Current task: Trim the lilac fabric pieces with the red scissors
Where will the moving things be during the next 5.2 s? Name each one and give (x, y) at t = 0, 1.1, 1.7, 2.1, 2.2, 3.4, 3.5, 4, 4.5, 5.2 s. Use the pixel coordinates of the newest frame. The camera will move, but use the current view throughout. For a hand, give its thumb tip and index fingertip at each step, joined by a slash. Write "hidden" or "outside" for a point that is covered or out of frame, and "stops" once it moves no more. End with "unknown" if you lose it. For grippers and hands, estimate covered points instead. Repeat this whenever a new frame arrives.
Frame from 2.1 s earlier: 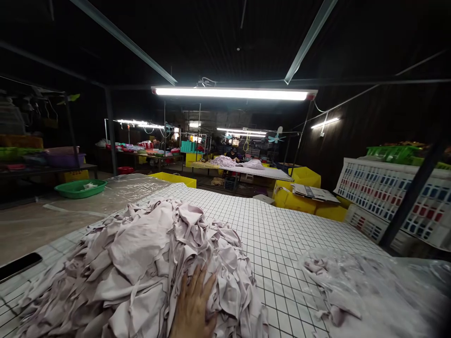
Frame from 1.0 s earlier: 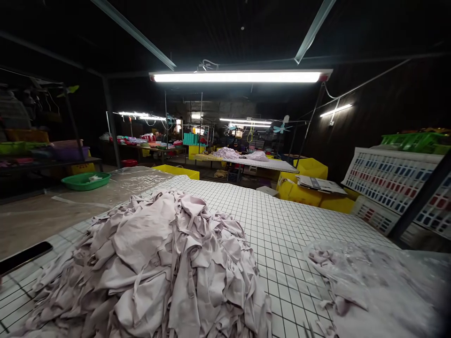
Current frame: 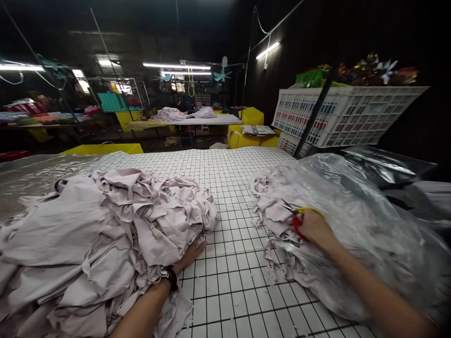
red and yellow scissors: (297, 216) (268, 253) (269, 243) (267, 277) (260, 288) (245, 278) (248, 285) (241, 295) (241, 273) (259, 309)
lilac fabric piece: hidden (223, 285) (228, 276) (218, 308) (209, 307) (223, 326) (215, 325) (221, 324) outside outside
left hand: (207, 244)/(207, 233) (202, 283)/(205, 287) (235, 298)/(240, 296) (250, 303)/(255, 308) (234, 291)/(253, 305) (220, 315)/(233, 320) (221, 316)/(235, 320) (210, 317)/(221, 327) (223, 304)/(236, 306) (216, 304)/(224, 313)
right hand: (297, 217)/(304, 217) (264, 263)/(263, 258) (271, 246)/(268, 241) (258, 287)/(261, 282) (258, 288)/(262, 290) (237, 279)/(243, 276) (235, 288)/(242, 282) (232, 302)/(238, 294) (222, 294)/(226, 280) (246, 318)/(258, 308)

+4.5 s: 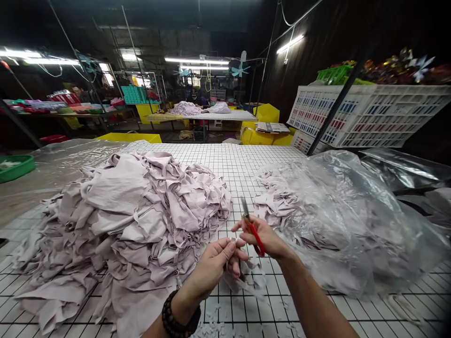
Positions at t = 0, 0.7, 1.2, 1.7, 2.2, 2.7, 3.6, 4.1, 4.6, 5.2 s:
red and yellow scissors: (251, 228) (263, 256) (257, 270) (258, 273) (261, 267) (255, 249) (271, 294) (239, 254) (245, 262) (252, 272)
lilac fabric piece: (241, 268) (234, 271) (235, 276) (237, 279) (220, 263) (216, 258) (230, 269) (226, 276) (221, 281) (229, 289)
left hand: (238, 241)/(246, 247) (232, 245)/(236, 253) (237, 253)/(238, 264) (238, 255)/(240, 266) (198, 245)/(199, 252) (191, 229)/(188, 243) (244, 272)/(250, 278) (217, 260)/(223, 264) (222, 253)/(226, 261) (231, 257)/(233, 267)
right hand: (236, 239)/(239, 232) (252, 260)/(262, 255) (248, 272)/(258, 265) (249, 273)/(263, 274) (253, 275)/(256, 265) (245, 254)/(250, 251) (251, 284)/(260, 283) (225, 255)/(231, 252) unknown

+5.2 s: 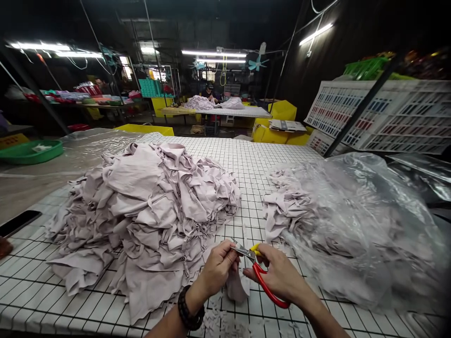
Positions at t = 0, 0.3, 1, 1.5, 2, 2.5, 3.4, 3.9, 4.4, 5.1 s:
red and yellow scissors: (259, 267) (258, 269) (263, 268) (272, 228) (269, 245) (288, 261) (275, 263) (291, 291) stops
lilac fabric piece: (235, 279) (236, 282) (228, 265) (225, 220) hidden hidden hidden hidden hidden hidden
lilac fabric piece: hidden hidden hidden hidden hidden (271, 228) (257, 254) stops
left hand: (239, 249)/(240, 259) (239, 250)/(240, 259) (225, 233)/(233, 236) (222, 200)/(225, 201) unknown
right hand: (251, 270)/(261, 266) (251, 268)/(263, 269) (252, 279)/(257, 269) (261, 232)/(263, 231) (267, 245)/(269, 242) (279, 259)/(279, 253) (263, 271)/(267, 264) (279, 292)/(297, 293) (279, 291)/(294, 292) (282, 285)/(300, 296)

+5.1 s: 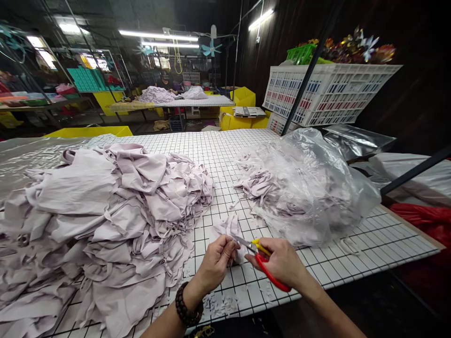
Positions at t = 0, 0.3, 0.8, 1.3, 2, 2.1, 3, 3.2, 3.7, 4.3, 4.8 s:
red and yellow scissors: (261, 256) (241, 219) (256, 209) (257, 236) (250, 258) (257, 250) (235, 240) (243, 250) (240, 251) (240, 253) (242, 257)
lilac fabric piece: (230, 235) (230, 242) (219, 222) (229, 239) (223, 232) (224, 231) (215, 240) stops
left hand: (234, 243)/(238, 251) (219, 247)/(223, 257) (200, 195)/(195, 204) (230, 216)/(233, 233) (240, 244)/(241, 252) (234, 241)/(238, 247) (210, 237)/(217, 242) (215, 239)/(219, 243) (218, 243)/(222, 248) (220, 243)/(224, 248) (219, 245)/(223, 252)
right hand: (253, 253)/(268, 257) (240, 225)/(240, 223) (246, 220)/(250, 217) (242, 238)/(246, 234) (243, 257)/(245, 256) (247, 251)/(247, 248) (224, 245)/(229, 240) (234, 259)/(245, 249) (233, 256)/(243, 250) (233, 260)/(243, 253) (232, 260)/(248, 258)

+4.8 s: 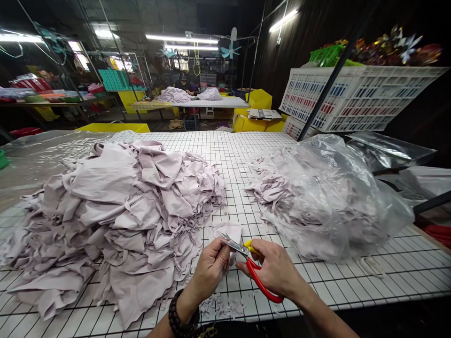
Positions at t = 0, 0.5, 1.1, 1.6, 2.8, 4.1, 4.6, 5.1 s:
red and yellow scissors: (252, 261) (265, 250) (268, 211) (273, 225) (272, 250) (265, 247) (262, 258) (263, 259)
lilac fabric piece: (228, 238) (231, 238) (158, 142) (154, 156) hidden hidden hidden hidden
lilac fabric piece: hidden hidden hidden hidden (258, 236) (243, 264) (248, 255) (248, 251)
left hand: (231, 246)/(234, 254) (235, 247)/(234, 244) (156, 129)/(143, 124) (245, 207)/(242, 215) (259, 245)/(265, 252) (238, 239)/(244, 246) (242, 245)/(245, 255) (242, 247)/(244, 257)
right hand: (242, 263)/(259, 263) (252, 256)/(266, 258) (269, 211)/(267, 209) (270, 229)/(268, 227) (270, 253)/(269, 251) (253, 249)/(258, 247) (256, 260)/(265, 257) (254, 262)/(268, 261)

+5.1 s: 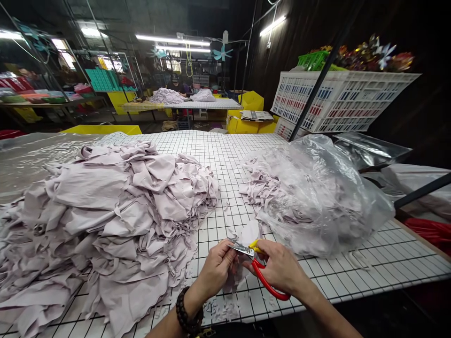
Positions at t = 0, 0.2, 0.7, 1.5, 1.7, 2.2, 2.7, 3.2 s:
red and yellow scissors: (257, 259) (258, 260) (240, 233) (260, 242) (254, 248) (242, 246) (231, 245) (245, 252)
lilac fabric piece: (242, 252) (243, 253) (242, 261) (219, 244) (215, 243) (209, 244) stops
left hand: (237, 248)/(238, 258) (237, 249)/(240, 257) (229, 260)/(232, 272) (232, 224)/(232, 239) (228, 250)/(236, 269) (222, 248)/(228, 251) (216, 246)/(223, 246) (220, 244)/(225, 249)
right hand: (248, 262)/(262, 261) (251, 262)/(263, 263) (242, 237)/(239, 233) (245, 240)/(250, 242) (238, 247)/(244, 249) (230, 250)/(235, 239) (219, 245)/(224, 240) (238, 261)/(249, 252)

